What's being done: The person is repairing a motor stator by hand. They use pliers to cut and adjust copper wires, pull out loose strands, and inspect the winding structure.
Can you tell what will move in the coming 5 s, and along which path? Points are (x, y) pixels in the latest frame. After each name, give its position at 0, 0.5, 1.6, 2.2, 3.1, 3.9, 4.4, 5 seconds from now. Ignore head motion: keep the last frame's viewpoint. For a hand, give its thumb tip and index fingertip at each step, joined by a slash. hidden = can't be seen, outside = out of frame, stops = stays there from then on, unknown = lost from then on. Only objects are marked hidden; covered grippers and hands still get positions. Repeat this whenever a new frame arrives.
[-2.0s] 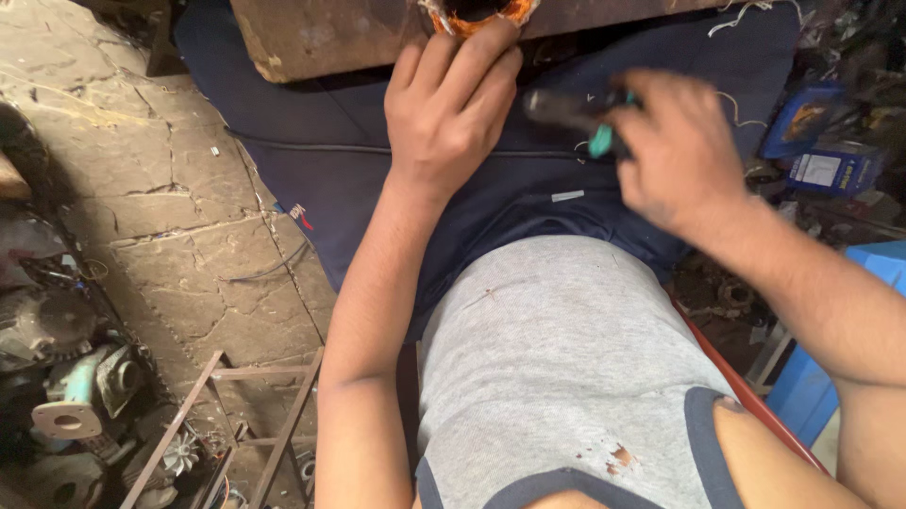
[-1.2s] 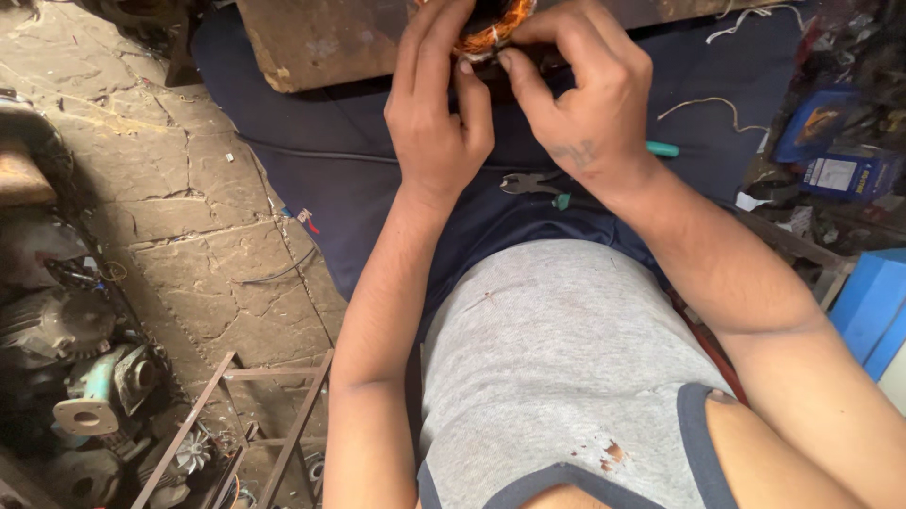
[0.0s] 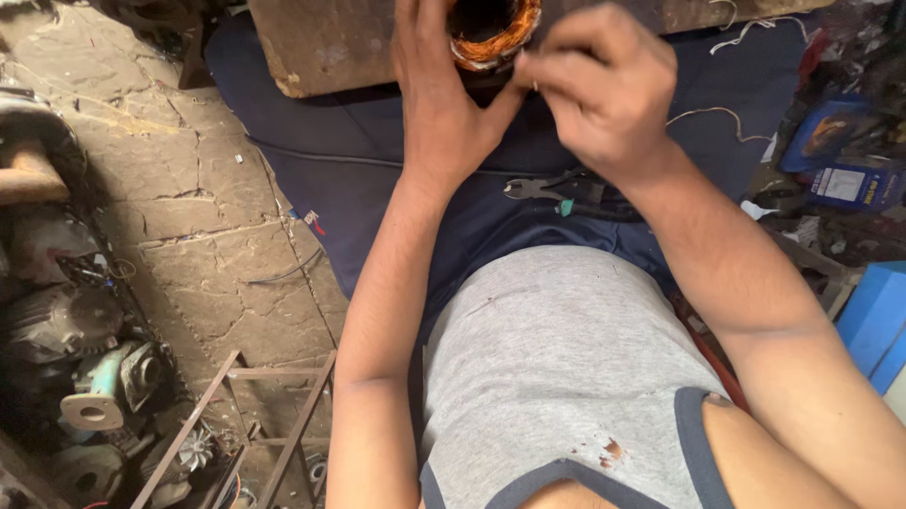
copper-wound motor stator: (494, 28) (524, 37) (628, 146) (604, 158) (710, 182) (704, 249) (698, 271) (685, 282)
left hand: (526, 69)/outside (531, 69)/outside (682, 218)/(505, 154) (660, 268)/(441, 94) (631, 327)/(593, 115) (600, 330)/(625, 82) (587, 313)/(630, 135) (580, 288)/(624, 154)
right hand: (517, 62)/(525, 62) (588, 139)/(579, 121) (671, 264)/(730, 128) (682, 273)/(757, 164) (605, 251)/(832, 174) (651, 270)/(754, 303) (695, 300)/(735, 353) (672, 286)/(708, 363)

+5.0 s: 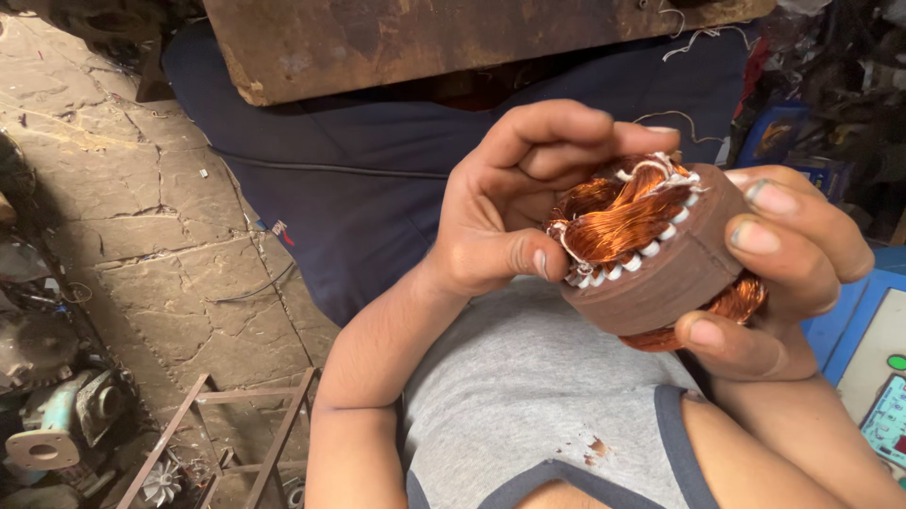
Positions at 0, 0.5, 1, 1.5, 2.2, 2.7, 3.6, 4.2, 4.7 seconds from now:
copper-wound motor stator: (657, 252) (690, 223) (686, 247) (674, 255) (664, 263) (638, 231) (594, 197) (588, 181) (581, 184)
left hand: (555, 261)/(594, 127) (595, 222)/(604, 111) (607, 254)/(578, 116) (586, 226)/(598, 191) (579, 239)/(563, 220) (546, 195)/(538, 194) (516, 181)/(583, 116) (506, 157)/(554, 122) (480, 139)/(556, 121)
right hand: (646, 263)/(682, 328) (680, 223)/(799, 239) (671, 256)/(740, 316) (645, 258)/(677, 334) (641, 273)/(697, 337) (603, 276)/(777, 265) (547, 266)/(734, 156) (757, 199)/(688, 145) (655, 286)/(677, 195)

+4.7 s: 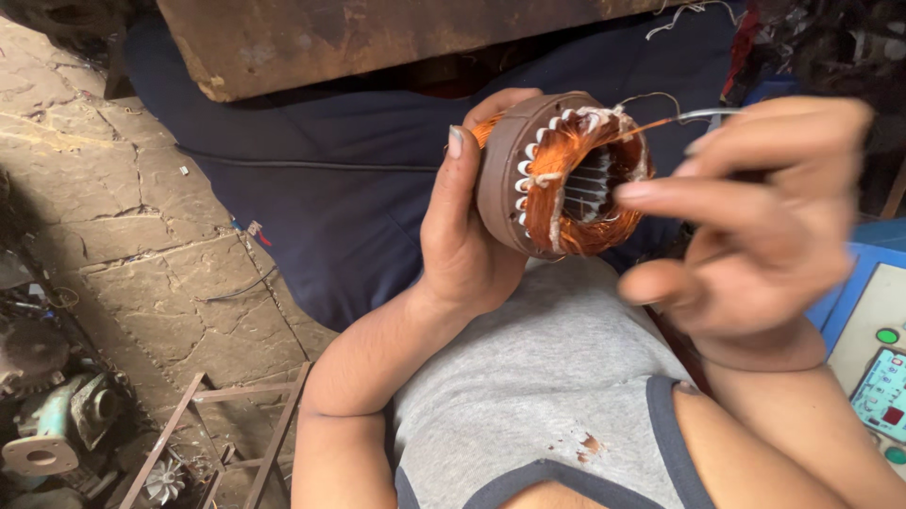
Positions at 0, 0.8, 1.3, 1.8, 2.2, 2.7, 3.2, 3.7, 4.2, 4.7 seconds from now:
copper-wound motor stator: (559, 175) (548, 170) (523, 178) (515, 180) (528, 194) (533, 192) (519, 178) (488, 175) (546, 145) (535, 148)
left hand: (451, 133)/(531, 110) (432, 124)/(550, 120) (426, 116)/(559, 127) (419, 119)/(549, 118) (428, 122)/(534, 128) (446, 111)/(545, 137) (416, 109)/(530, 127) (399, 199)/(430, 91) (445, 144)/(466, 77) (432, 140)/(550, 113)
right hand: (634, 280)/(654, 183) (811, 236)/(764, 217) (625, 241)/(667, 212) outside/(885, 257) (603, 209)/(602, 200) (590, 250)/(604, 219) (589, 293)/(603, 223) (547, 295)/(592, 154) (594, 219)/(607, 141) (659, 131)/(685, 42)

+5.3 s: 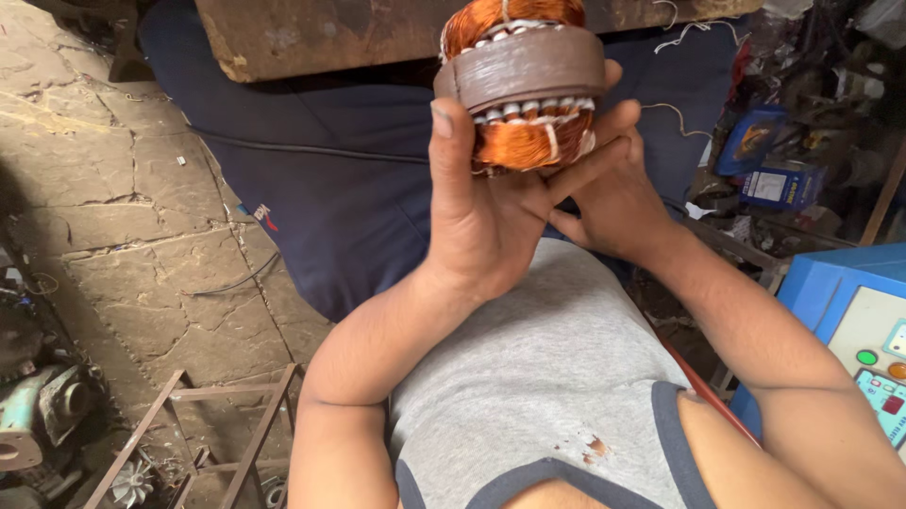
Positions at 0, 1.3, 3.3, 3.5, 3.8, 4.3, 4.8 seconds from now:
copper-wound motor stator: (521, 78) outside outside outside stops
teal-handled cutting pliers: (630, 148) (630, 148) (630, 148) (630, 148) (535, 157) (545, 172) (499, 109)
left hand: (432, 118)/(561, 66) (408, 4)/(489, 33) (464, 53)/(442, 34) (450, 42)/(437, 24) (442, 38)/(435, 19) (437, 42)/(429, 36) (429, 45)/(424, 44)
right hand: (538, 216)/(533, 156) outside (498, 48)/outside (520, 54)/outside (547, 179)/(554, 136) (539, 202)/(559, 190) (508, 158)/(502, 150)

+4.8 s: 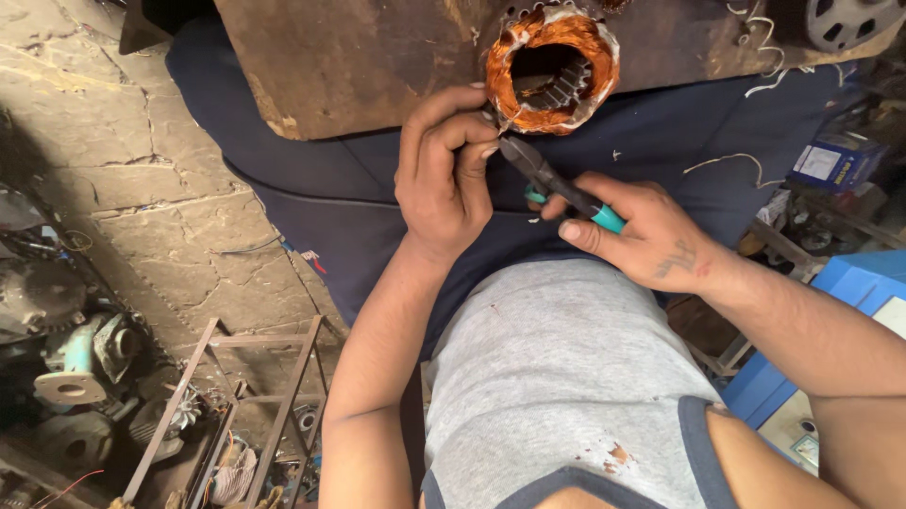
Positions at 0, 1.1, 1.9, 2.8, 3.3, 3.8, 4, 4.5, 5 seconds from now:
copper-wound motor stator: (551, 64) (551, 64) (551, 64) (541, 71) (560, 74) (538, 60) (534, 49) (524, 45) (542, 50)
teal-handled cutting pliers: (558, 185) (541, 190) (554, 213) (561, 222) (575, 218) (571, 225) stops
short piece of white binding string: (500, 129) (474, 139) (413, 114) (359, 49) stops
left hand: (491, 125)/(485, 125) (466, 134)/(462, 131) (394, 85)/(391, 121) (514, 74)/(438, 7) (605, 149)/(512, 61) (553, 136)/(457, 6) (537, 125)/outside (528, 103)/outside (533, 103)/(534, 98)
right hand: (561, 233)/(552, 210) (531, 227)/(551, 205) (594, 242)/(574, 217) (596, 238)/(581, 220) (599, 258)/(589, 220) unknown

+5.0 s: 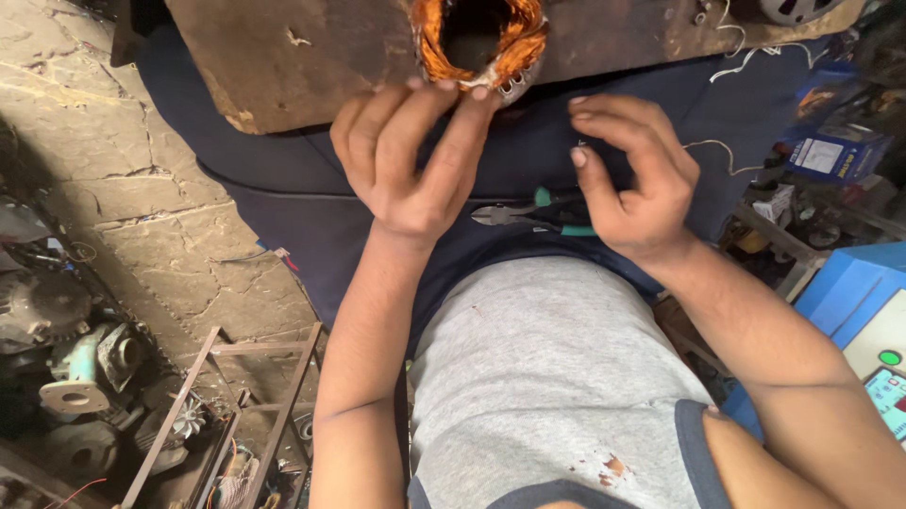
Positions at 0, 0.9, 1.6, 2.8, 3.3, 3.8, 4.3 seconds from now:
copper-wound motor stator: (480, 35) (484, 41) (497, 46) (471, 49) (472, 47) (499, 53) (494, 55)
left hand: (489, 94)/(483, 86) (488, 109)/(486, 76) (482, 66)/(465, 68) (462, 122)/(472, 99) (484, 108)/(482, 72) (469, 90)/(471, 82) (476, 102)/(470, 91)
right hand: (578, 140)/(583, 120) (506, 116)/(539, 85) (472, 115)/(526, 74) (500, 81)/(523, 74) (544, 61)/(549, 49) (502, 96)/(510, 77) (499, 94)/(519, 89)

